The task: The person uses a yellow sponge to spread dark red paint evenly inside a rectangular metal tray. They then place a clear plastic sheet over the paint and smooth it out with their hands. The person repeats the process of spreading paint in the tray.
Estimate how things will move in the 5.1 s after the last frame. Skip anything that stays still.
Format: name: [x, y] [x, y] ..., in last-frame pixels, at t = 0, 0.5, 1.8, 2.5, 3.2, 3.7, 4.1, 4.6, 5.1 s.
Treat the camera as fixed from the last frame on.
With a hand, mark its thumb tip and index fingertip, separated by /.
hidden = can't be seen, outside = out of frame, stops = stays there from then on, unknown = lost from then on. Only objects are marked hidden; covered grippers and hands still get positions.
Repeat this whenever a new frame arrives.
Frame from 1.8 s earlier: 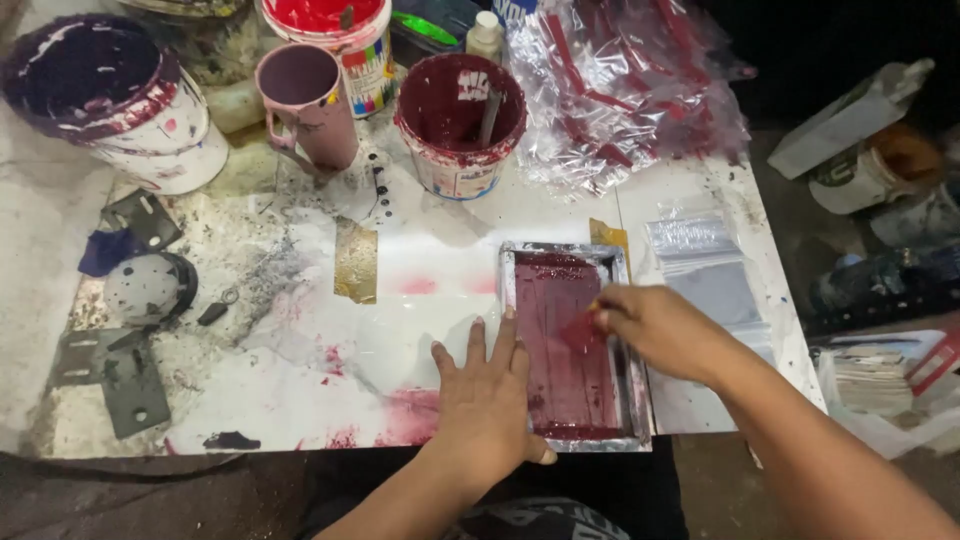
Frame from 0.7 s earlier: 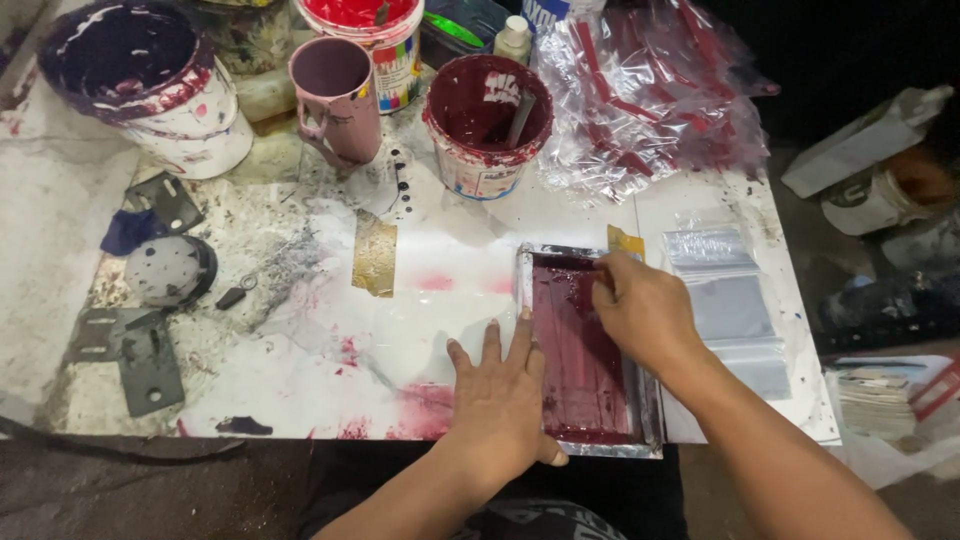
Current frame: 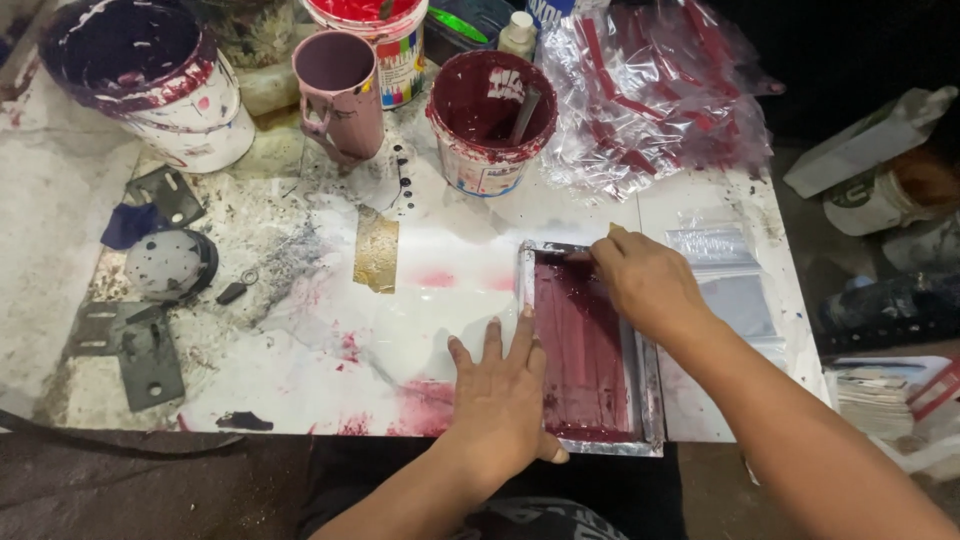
small yellow squeegee: [585, 258] [582, 271] [609, 292] [593, 282] [582, 345] [582, 405] [584, 411] [610, 281] [593, 278]
right hand: [602, 266]/[610, 261] [603, 274]/[608, 274] [620, 292]/[622, 301] [597, 287]/[604, 294] [600, 359]/[581, 342] [607, 421]/[589, 412] [612, 423]/[586, 406] [614, 279]/[614, 265] [594, 280]/[601, 274]

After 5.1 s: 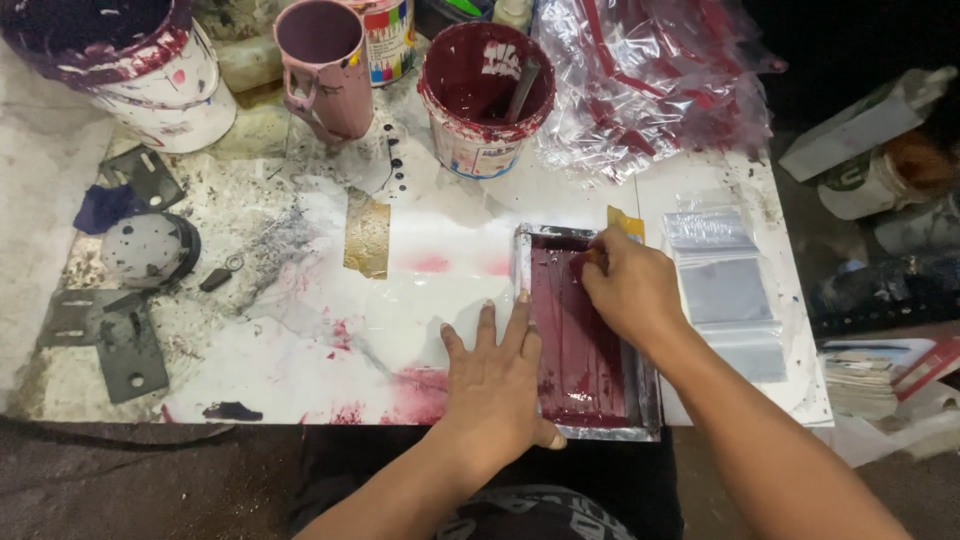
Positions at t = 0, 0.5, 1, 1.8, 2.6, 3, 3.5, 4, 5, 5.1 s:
rectangular metal screen frame with red paint: [583, 330] [583, 330] [583, 330] [583, 330] [590, 332] [592, 333] [592, 334] [589, 333] [536, 318] [510, 313]
small yellow squeegee: [591, 261] [581, 247] [589, 399] [637, 411] stops
left hand: [565, 449]/[532, 327] [563, 449]/[532, 333] [564, 448]/[534, 328] [562, 446]/[532, 326] [545, 328]/[509, 326] [533, 333]/[512, 332] [529, 335]/[510, 334] [531, 337]/[510, 332] [474, 319]/[445, 317] [438, 324]/[426, 338]
right hand: [593, 263]/[599, 257] [599, 247]/[588, 245] [610, 406]/[586, 394] [631, 423]/[645, 366] [659, 345]/[665, 357] [660, 350]/[663, 357] [662, 351]/[663, 359] [666, 348]/[665, 355] [669, 350]/[668, 356] [660, 340]/[668, 355]

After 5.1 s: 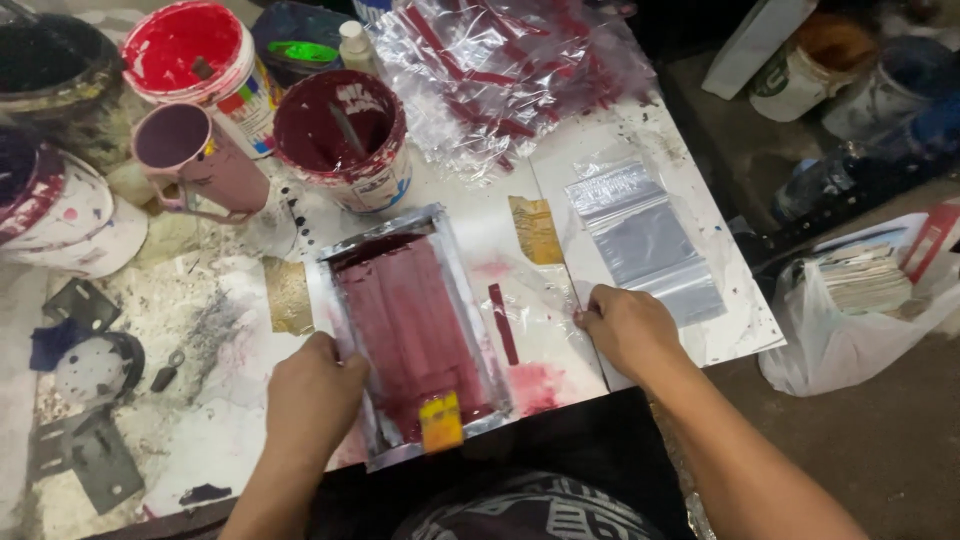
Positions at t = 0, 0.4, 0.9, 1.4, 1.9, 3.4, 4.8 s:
rectangular metal screen frame with red paint: [411, 334] [416, 348] [427, 348] stops
left hand: [349, 364]/[343, 380] [355, 371]/[343, 381] [368, 366]/[359, 374] [369, 366]/[359, 380] [371, 370]/[360, 382] [373, 364]/[362, 378] [364, 365]/[341, 360]
right hand: [579, 312]/[596, 322] [590, 326]/[590, 330] [522, 430]/[514, 395] [521, 432]/[512, 402] [521, 429]/[512, 399] [518, 430]/[509, 400] [513, 431]/[510, 399]

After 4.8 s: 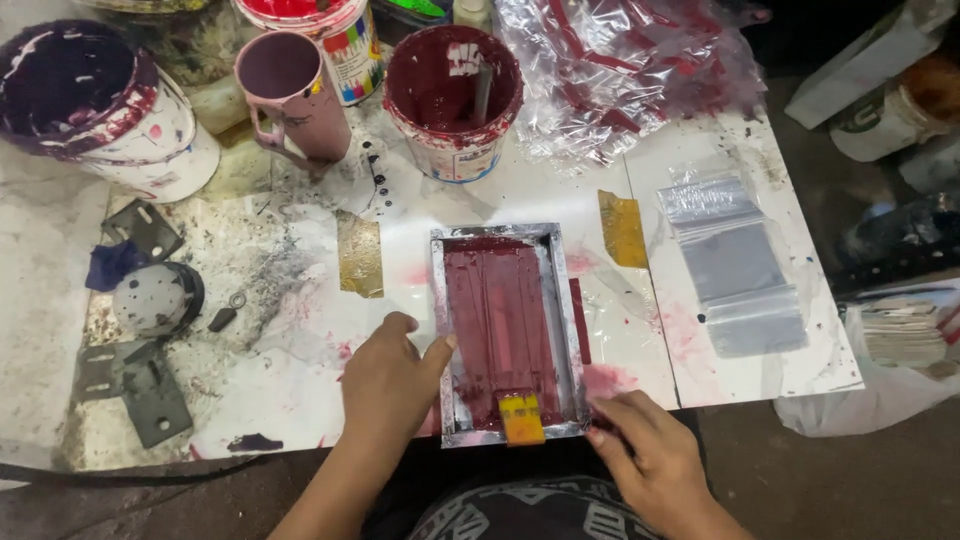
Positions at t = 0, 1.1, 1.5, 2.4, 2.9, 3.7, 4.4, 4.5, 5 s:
small yellow squeegee: [521, 417] [508, 394] [521, 298] [491, 273] [507, 401] [488, 244] [514, 296] [506, 258] [508, 387]
left hand: [446, 339]/[414, 330] [493, 445]/[453, 332] [493, 450]/[452, 329] [489, 452]/[448, 322] stops
right hand: [594, 432]/[592, 399] [518, 401]/[508, 394] [525, 293]/[530, 294] [500, 275]/[489, 259] [521, 414]/[508, 404] [502, 248]/[500, 240] [523, 293]/[525, 290] [512, 257]/[503, 251] [512, 394]/[516, 389]

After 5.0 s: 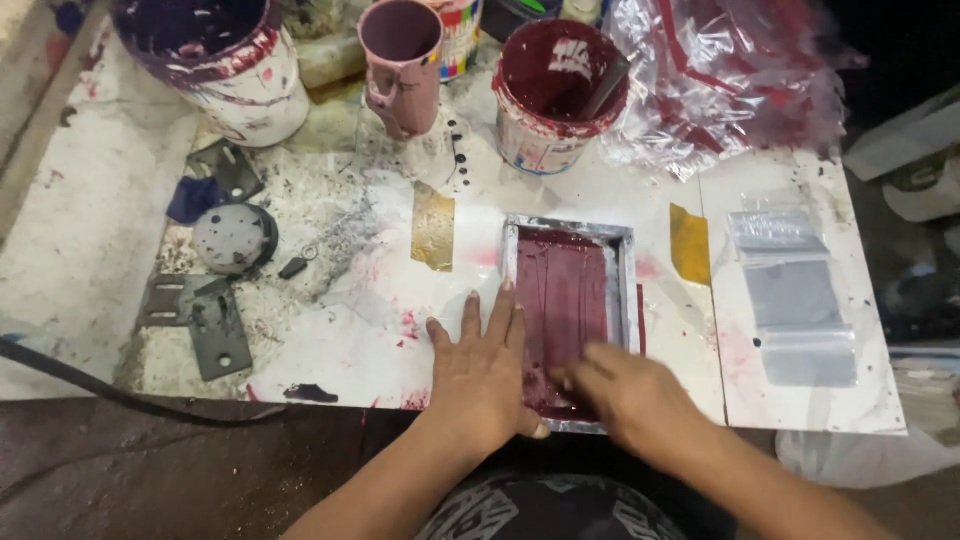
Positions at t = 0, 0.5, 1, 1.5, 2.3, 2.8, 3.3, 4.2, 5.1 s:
small yellow squeegee: [566, 381] [572, 274] [557, 358] [579, 272] [567, 395] [554, 238] [570, 400] [497, 409] [497, 409]
left hand: [546, 437]/[516, 306] [550, 441]/[518, 307] [547, 439]/[518, 307] [548, 442]/[518, 306] [548, 439]/[519, 305] [547, 441]/[519, 306] [545, 437]/[517, 306] [513, 347]/[486, 291] [526, 318]/[494, 325]
right hand: [573, 388]/[577, 384] [580, 276]/[579, 269] [585, 367]/[573, 364] [593, 274]/[577, 265] [583, 402]/[579, 397] [563, 240]/[557, 237] [584, 420]/[575, 411] [700, 380]/[698, 360] [698, 373]/[704, 349]

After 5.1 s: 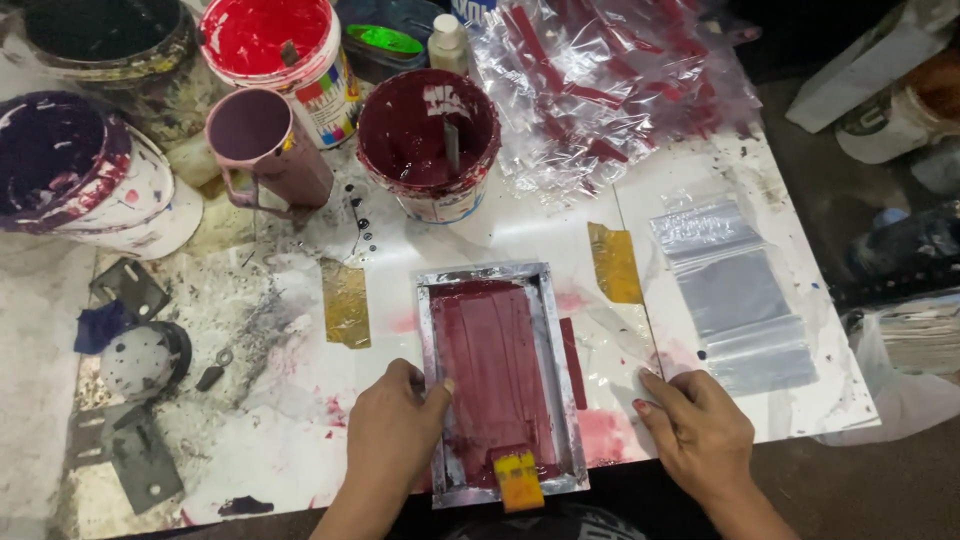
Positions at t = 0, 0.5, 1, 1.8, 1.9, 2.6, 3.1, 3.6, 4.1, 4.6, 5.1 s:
rectangular metal screen frame with red paint: [498, 381] [498, 381] [475, 369] [406, 391] [409, 391] [413, 389] stops
left hand: [448, 383]/[421, 393] [440, 386]/[420, 410] [409, 375]/[397, 396] [343, 396]/[327, 418] [349, 392]/[332, 418] [350, 397]/[337, 418] stops
right hand: [642, 401]/[645, 374] [643, 396]/[645, 373] [646, 396]/[647, 376] [656, 395]/[661, 366] stops

